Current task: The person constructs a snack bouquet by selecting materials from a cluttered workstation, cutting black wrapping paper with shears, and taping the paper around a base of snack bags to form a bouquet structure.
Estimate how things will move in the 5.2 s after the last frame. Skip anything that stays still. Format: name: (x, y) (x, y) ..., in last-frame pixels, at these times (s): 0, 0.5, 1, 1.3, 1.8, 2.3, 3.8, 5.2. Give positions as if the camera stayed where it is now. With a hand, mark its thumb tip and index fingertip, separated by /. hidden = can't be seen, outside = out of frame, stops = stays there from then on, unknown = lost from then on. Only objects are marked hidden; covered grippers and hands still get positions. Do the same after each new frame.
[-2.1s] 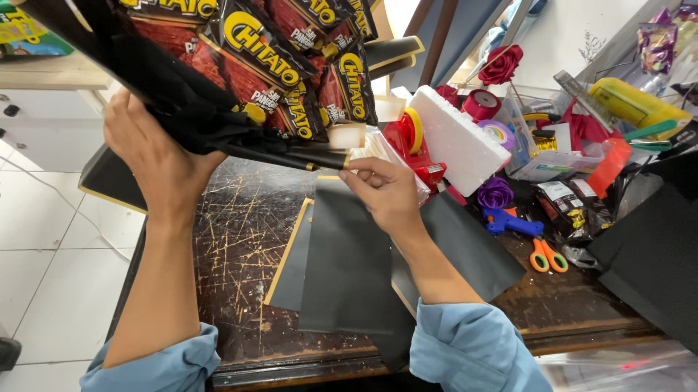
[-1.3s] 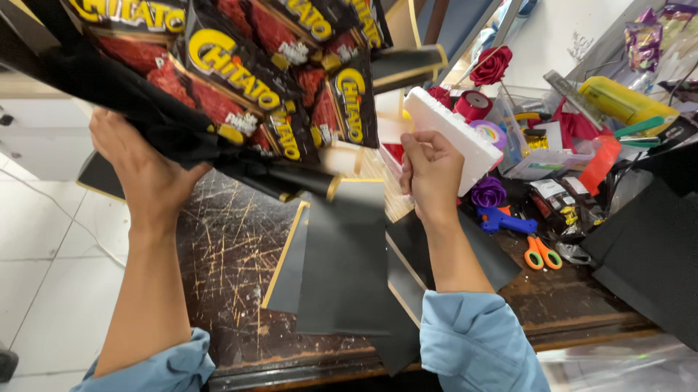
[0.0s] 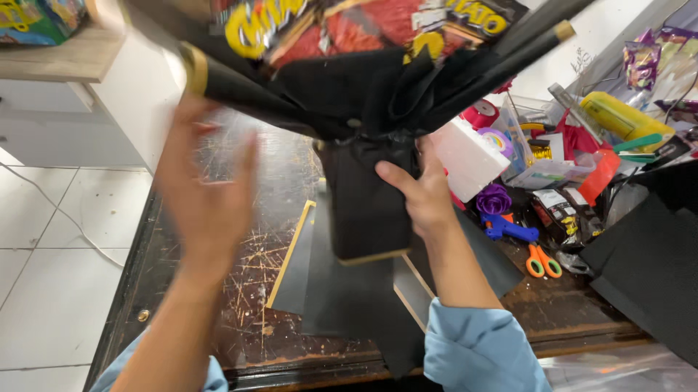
snack bouquet wrapped in black paper: (354, 87) (313, 143) (308, 148) (313, 151) (318, 145) (315, 146) (303, 155) (294, 157)
left hand: (248, 128)/(223, 97) (205, 146)/(192, 142) (237, 192)/(210, 195) (204, 157)/(195, 139) (160, 125)/(122, 87) (180, 128)/(119, 83) (201, 110)/(179, 109) (156, 137)/(124, 97)
right hand: (381, 163)/(399, 124) (350, 188)/(348, 174) (348, 189)/(348, 183) (350, 190)/(347, 187) (358, 183)/(351, 191) (356, 184)/(349, 191) (315, 196)/(305, 190) (314, 197)/(304, 190)

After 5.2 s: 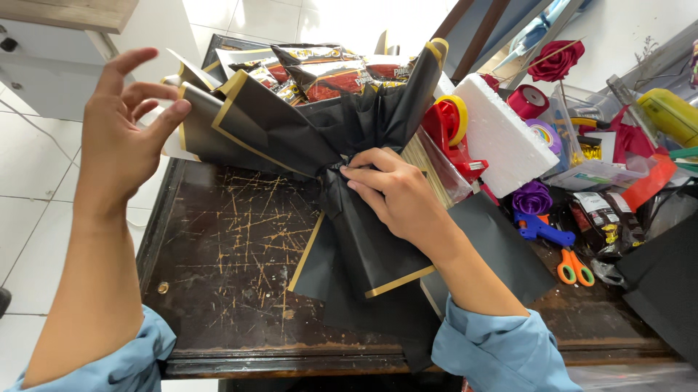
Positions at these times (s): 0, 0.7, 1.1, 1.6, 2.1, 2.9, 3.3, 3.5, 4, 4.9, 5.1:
snack bouquet wrapped in black paper: (333, 136) (337, 130) (350, 131) (334, 119) (334, 119) (342, 92) (351, 112) (360, 129) (389, 136) stops
black gold-edged paper sheet: (358, 305) (358, 305) (358, 305) (358, 305) (358, 305) (358, 305) (421, 221) (522, 157) (498, 161) (515, 167) (539, 160)
left hand: (188, 102)/(157, 53) (192, 85)/(180, 84) (370, 209)/(364, 180) (374, 195)/(365, 159) (370, 195)/(366, 163) (318, 225)/(379, 191) (345, 255)/(387, 229) (373, 281)/(410, 254) (449, 188)/(436, 138) (432, 166)/(441, 158) (440, 157)/(444, 149)
right hand: (352, 182)/(341, 173) (381, 170)/(376, 157) (416, 182)/(414, 178) (401, 186)/(396, 181) (417, 169)/(397, 180) (419, 179)/(428, 168) (429, 176)/(431, 149) (549, 139)/(597, 119) (512, 144)/(556, 112) (568, 144)/(570, 130) (605, 145)/(615, 126)

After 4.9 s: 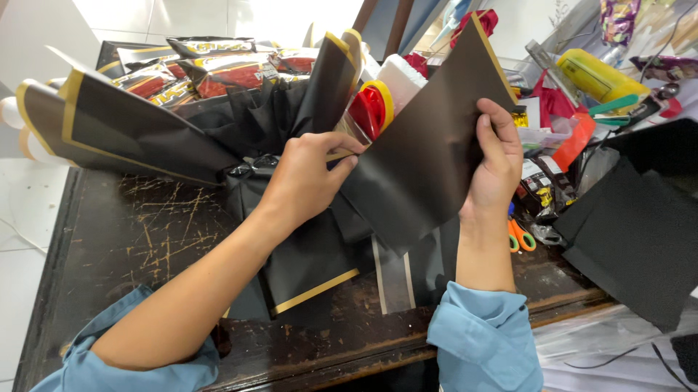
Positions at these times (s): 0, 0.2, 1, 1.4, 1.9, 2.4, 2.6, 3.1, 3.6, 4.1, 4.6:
black gold-edged paper sheet: (425, 152) (447, 145) (536, 116) (439, 131) (488, 112) (529, 128) (551, 130) (576, 136) (399, 154) (382, 123) (400, 105)
black gold-edged paper sheet: hidden hidden (360, 121) (388, 137) (469, 118) (492, 121) (498, 127) (505, 110) (393, 117) (400, 112) (415, 113)
black paper sheet with translucent border: (431, 261) (431, 261) (431, 261) (431, 261) (431, 261) (441, 241) (431, 244) (388, 261) (290, 199) (323, 213) (338, 200)
left hand: (356, 159)/(365, 149) (360, 149)/(364, 140) (298, 76)/(307, 44) (374, 119)/(387, 99) (354, 285)/(357, 213) (425, 310)/(419, 265) (404, 299)/(380, 262) (273, 250)/(256, 216) (185, 139)/(190, 132) (268, 184)/(263, 172) (302, 194)/(292, 157)
right hand: (486, 118)/(486, 103) (518, 114)/(525, 94) (566, 127)/(580, 104) (360, 191)/(400, 112) (548, 117)/(550, 114) (557, 115)/(582, 105) (561, 113)/(580, 102) (540, 115)/(578, 104) (406, 152)/(389, 133) (410, 144)/(418, 119) (425, 142)/(429, 127)

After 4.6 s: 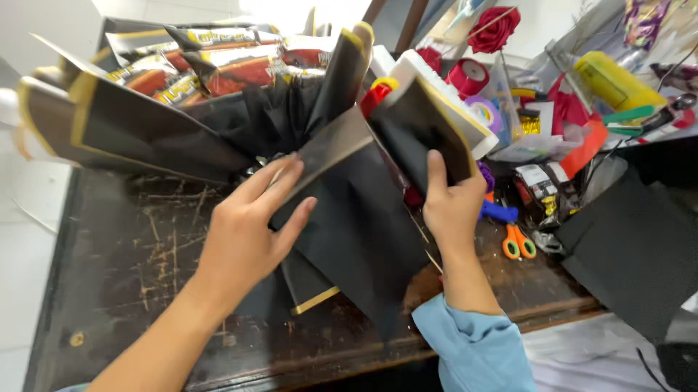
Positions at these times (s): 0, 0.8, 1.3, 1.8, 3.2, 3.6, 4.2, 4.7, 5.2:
black gold-edged paper sheet: (420, 136) (418, 161) (491, 125) (450, 153) (323, 158) (354, 160) stops
black gold-edged paper sheet: (428, 122) (402, 111) (383, 162) (364, 183) (387, 273) stops
black paper sheet with translucent border: (349, 218) (404, 305) stops
left hand: (310, 202)/(302, 164) (367, 176)/(363, 142) (353, 178)/(343, 143) (380, 202)/(325, 93) (311, 172)/(318, 161) (337, 179)/(325, 155) (302, 174)/(315, 163) (316, 170)/(323, 161) (314, 170)/(323, 159)
right hand: (435, 152)/(441, 135) (432, 142)/(443, 120) (524, 133)/(535, 126) (485, 155)/(487, 121) (382, 211)/(366, 138) (382, 169)/(388, 147) (376, 171)/(386, 151) (381, 168)/(389, 152) (382, 164)/(390, 155)

